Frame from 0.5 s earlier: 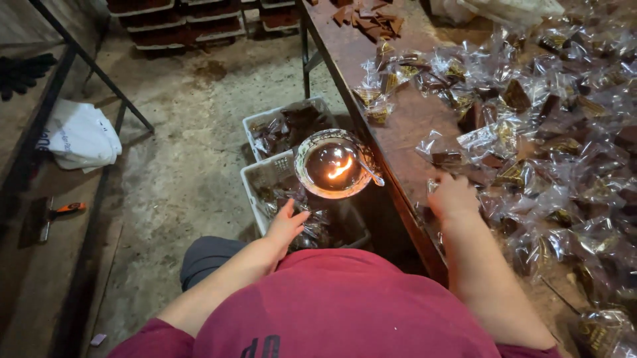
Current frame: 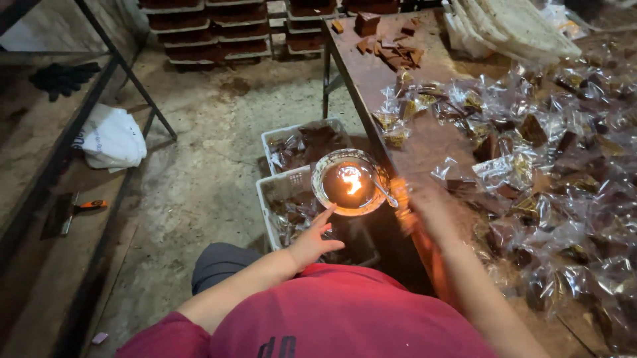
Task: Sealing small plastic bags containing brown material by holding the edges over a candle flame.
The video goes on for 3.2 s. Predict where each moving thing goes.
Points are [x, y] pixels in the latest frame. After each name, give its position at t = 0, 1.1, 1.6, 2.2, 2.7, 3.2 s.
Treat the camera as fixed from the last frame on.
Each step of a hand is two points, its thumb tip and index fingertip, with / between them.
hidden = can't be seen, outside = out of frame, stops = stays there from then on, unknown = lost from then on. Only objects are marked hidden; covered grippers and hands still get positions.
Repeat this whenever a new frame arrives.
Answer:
clear plastic bag with brown piece: [404, 207] [348, 226] [338, 235] [337, 232] [345, 226] [343, 215]
left hand: [345, 247]/[333, 206] [333, 228]/[326, 211] [331, 224]/[328, 229] [323, 217]/[324, 219] [349, 240]/[343, 233] [347, 226]/[341, 230]
right hand: [402, 187]/[399, 182] [370, 200]/[371, 201] [350, 220]/[346, 205] [354, 218]/[360, 227] [372, 201]/[371, 199] [397, 192]/[392, 187]

